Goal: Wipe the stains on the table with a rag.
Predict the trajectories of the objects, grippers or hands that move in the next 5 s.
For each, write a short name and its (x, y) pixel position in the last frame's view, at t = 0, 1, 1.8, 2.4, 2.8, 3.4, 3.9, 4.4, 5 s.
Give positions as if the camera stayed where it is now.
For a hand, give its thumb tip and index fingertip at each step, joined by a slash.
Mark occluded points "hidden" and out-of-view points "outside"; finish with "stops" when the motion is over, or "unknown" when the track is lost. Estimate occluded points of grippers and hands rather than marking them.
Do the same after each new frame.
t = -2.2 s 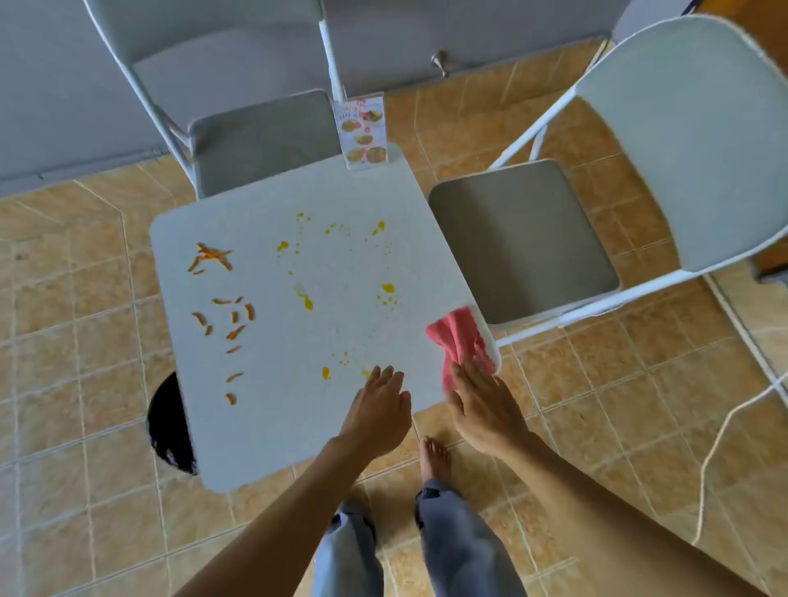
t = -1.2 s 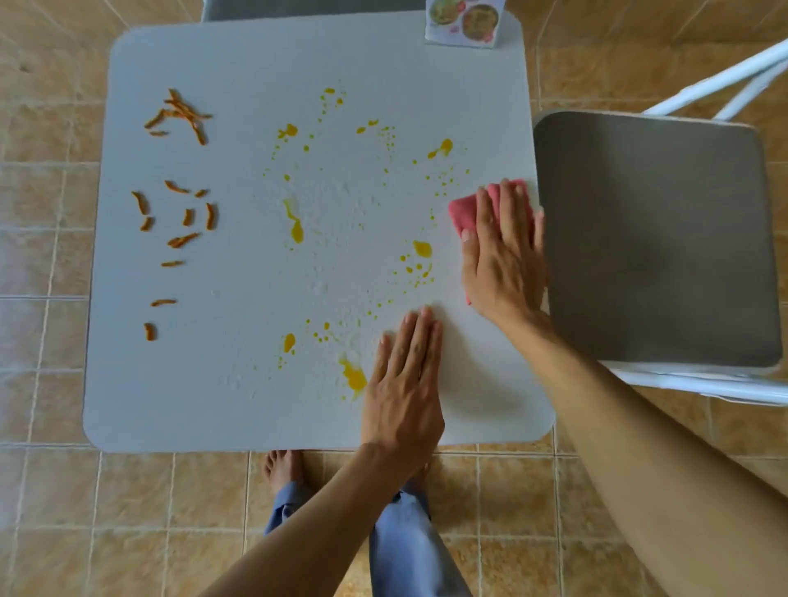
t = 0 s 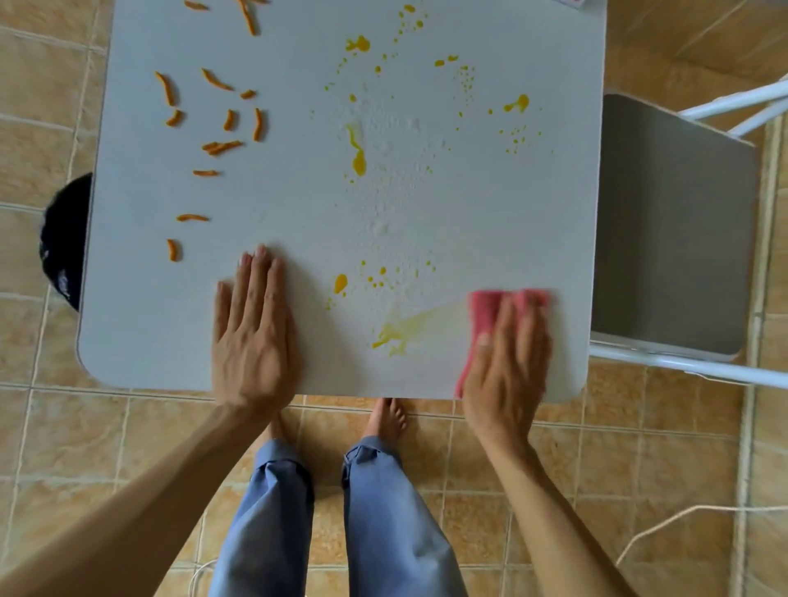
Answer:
pink rag: (505, 330) (397, 326) (270, 213) (199, 249) (181, 254) (243, 290) (359, 305) (429, 252) (568, 336)
orange snack stick debris: (215, 121) (215, 121) (223, 97) (220, 79) stops
left hand: (273, 311)/(266, 261) (203, 340)/(194, 286) (143, 333)/(124, 284) (139, 343)/(118, 288) (6, 346)/outside (46, 292)/(40, 246) (278, 253)/(270, 212) (333, 236)/(304, 194) (336, 232)/(305, 188)
right hand: (492, 336)/(514, 303) (378, 326)/(412, 295) (243, 222)/(260, 179) (175, 258)/(197, 211) (150, 265)/(165, 217) (214, 306)/(219, 253) (321, 327)/(327, 282) (398, 279)/(396, 236) (554, 341)/(579, 317)

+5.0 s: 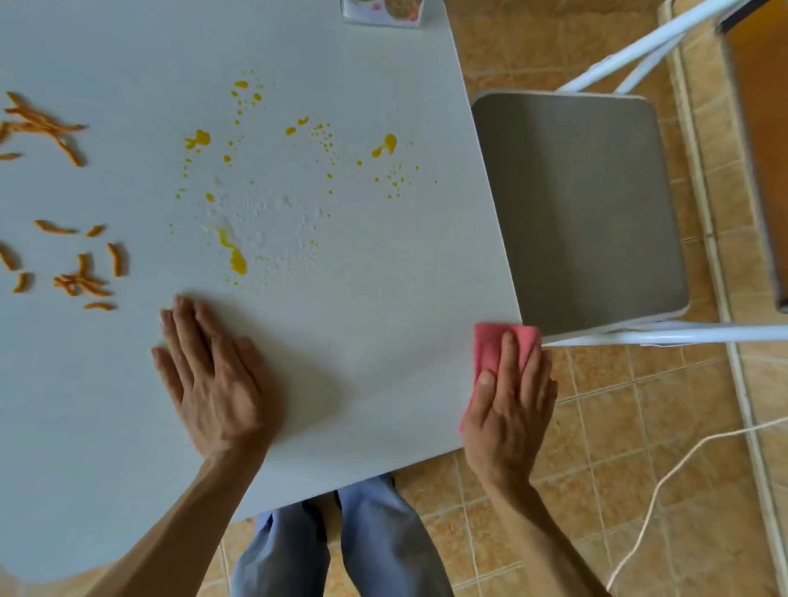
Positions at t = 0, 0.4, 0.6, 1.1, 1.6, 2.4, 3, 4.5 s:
pink rag: (505, 363) (358, 372) (406, 275) (268, 263) (380, 151) (307, 105) (257, 40) (303, 168)
left hand: (233, 343)/(186, 309) (233, 345)/(187, 313) (234, 345)/(189, 310) (234, 349)/(190, 314) (236, 315)/(193, 285) (242, 281)/(197, 260) (241, 282)/(193, 255) (241, 279)/(190, 252)
right hand: (493, 372)/(513, 336) (341, 417)/(314, 378) (370, 289)/(379, 247) (240, 299)/(228, 250) (342, 163)/(346, 117) (283, 128)/(276, 78) (226, 58)/(217, 9) (297, 201)/(274, 160)

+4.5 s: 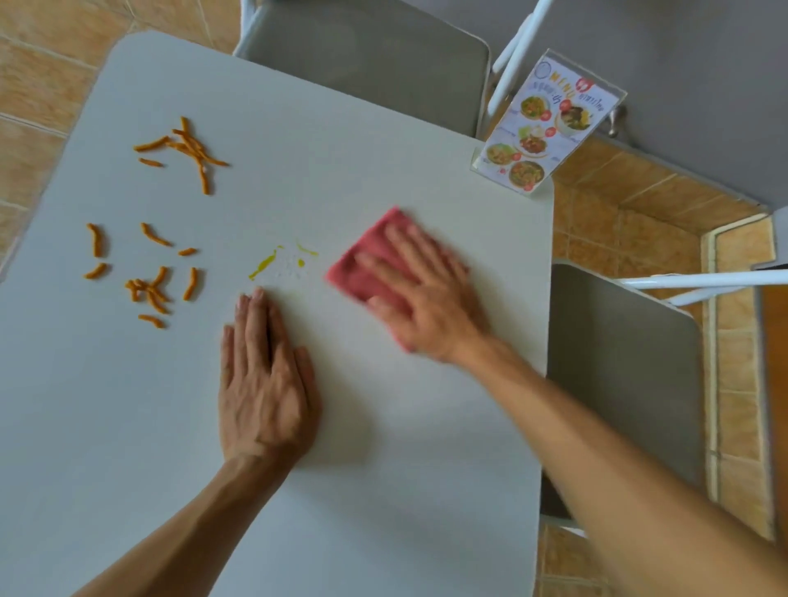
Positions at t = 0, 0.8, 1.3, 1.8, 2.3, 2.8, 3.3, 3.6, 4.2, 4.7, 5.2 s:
pink rag: (392, 271) (314, 150) (271, 245) (250, 346) (273, 370) (255, 366) (303, 248) (310, 197) (138, 157) (153, 72) (108, 134)
orange snack stick debris: (160, 231) (160, 231) (160, 231) (160, 231) (160, 231) (160, 231) (160, 231) (160, 231) (164, 270) (184, 286) (184, 286)
left hand: (294, 349)/(260, 305) (172, 404)/(136, 362) (173, 402)/(132, 358) (162, 403)/(129, 356) (58, 396)/(15, 348) (7, 348)/outside (79, 311)/(36, 273) (85, 310)/(44, 275) (86, 316)/(42, 276) (82, 313)/(38, 272) (86, 314)/(36, 271)
right hand: (375, 297)/(369, 253) (283, 166)/(288, 123) (255, 274)/(258, 224) (243, 385)/(251, 330) (255, 388)/(274, 339) (233, 387)/(263, 345) (278, 266)/(305, 231) (287, 203)/(312, 172) (121, 191)/(103, 150) (129, 86)/(136, 38) (100, 162)/(84, 113)

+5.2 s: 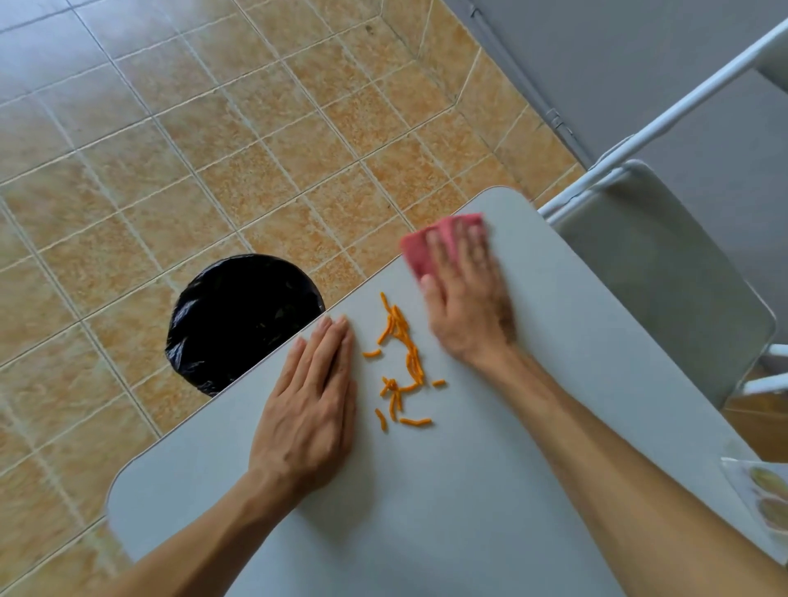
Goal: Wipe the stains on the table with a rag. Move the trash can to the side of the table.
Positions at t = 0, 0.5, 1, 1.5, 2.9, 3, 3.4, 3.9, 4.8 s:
pink rag: (447, 256) (549, 365) (467, 426) (403, 535) (306, 497) (349, 463) (355, 525) (426, 494) (320, 445)
orange snack stick debris: (400, 363) (400, 363) (400, 363) (400, 363) (400, 363) (392, 365) (380, 370) stops
left hand: (348, 383)/(340, 329) (349, 380)/(341, 329) (335, 385)/(335, 334) (214, 455)/(252, 405) (254, 422)/(281, 375) (272, 420)/(299, 374) (280, 422)/(300, 372) (282, 425)/(301, 373) (128, 264)/(176, 257)
right hand: (429, 274)/(440, 230) (534, 372)/(556, 340) (451, 435)/(481, 401) (378, 546)/(429, 532) (280, 515)/(332, 485) (323, 470)/(373, 450) (320, 535)/(383, 520) (377, 477)/(440, 465) (204, 306)/(251, 290)

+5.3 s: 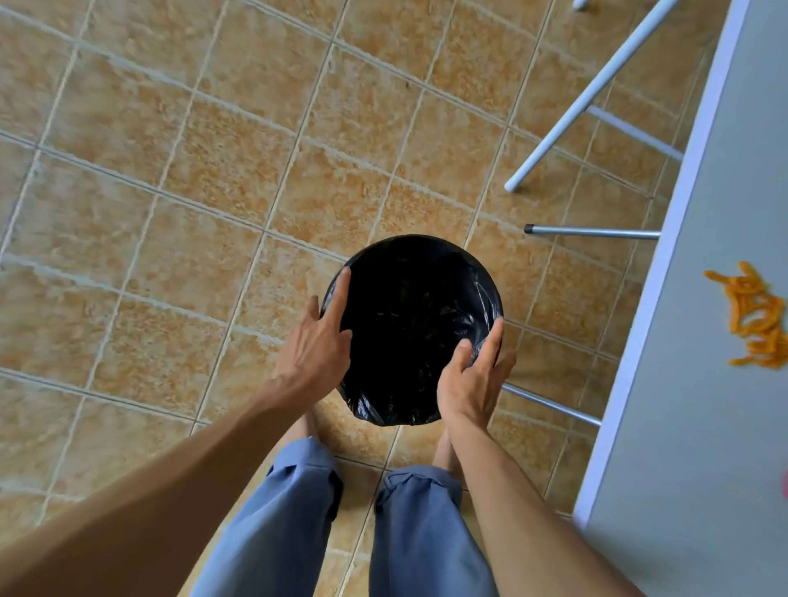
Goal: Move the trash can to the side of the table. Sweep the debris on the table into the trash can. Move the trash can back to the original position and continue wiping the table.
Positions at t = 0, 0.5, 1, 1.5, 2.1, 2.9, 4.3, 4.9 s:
pink rag: (784, 482) (784, 482) (784, 482) outside (782, 319) (678, 301) hidden (754, 343)
black-lined trash can: (412, 329) (386, 297) (449, 286) (506, 322) (540, 315) (535, 305) (369, 253) (370, 275)
orange snack stick debris: (754, 315) (754, 315) (754, 315) (754, 315) (641, 288) (363, 269) stops
left hand: (344, 327)/(345, 265) (305, 317)/(305, 231) (313, 325)/(307, 197) (422, 370)/(422, 253) (467, 367)/(473, 251) (452, 360)/(440, 245) (278, 295)/(259, 214) (316, 316)/(292, 251)
right hand: (474, 339)/(505, 316) (456, 351)/(484, 280) (580, 306)/(586, 216) outside (783, 313)/(786, 269) (686, 293)/(686, 244) (451, 297)/(461, 224) (472, 265)/(482, 223)

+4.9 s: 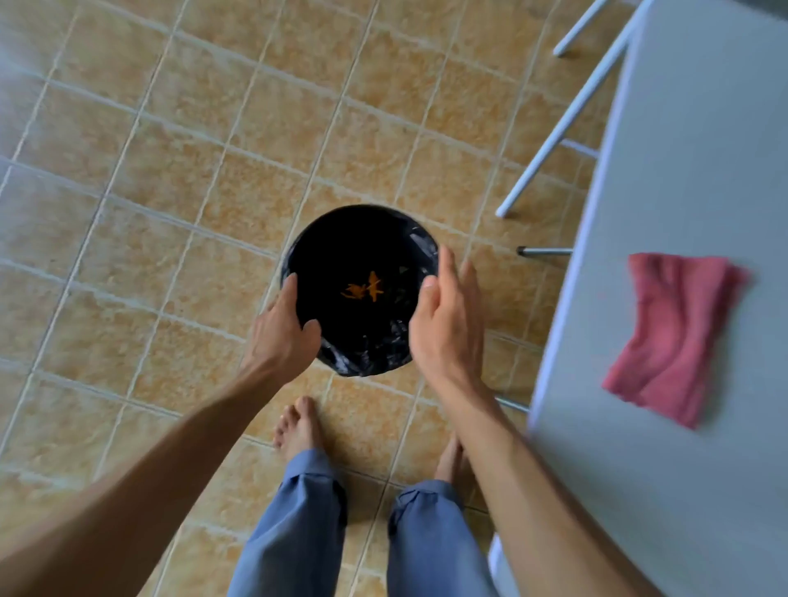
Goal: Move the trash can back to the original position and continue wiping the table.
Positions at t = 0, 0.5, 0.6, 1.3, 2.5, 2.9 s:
pink rag: (675, 335) (677, 301) (698, 290) (673, 155) (778, 218) (726, 269)
left hand: (312, 321)/(294, 268) (650, 318)/(632, 241) (669, 313)/(646, 240) (640, 317)/(615, 254) (605, 373)/(590, 302) (585, 468)/(555, 400)
right hand: (437, 275)/(448, 240) (646, 331)/(671, 279) (675, 319)/(669, 258) (649, 188)/(628, 135) (752, 231)/(757, 184) (733, 300)/(734, 240)

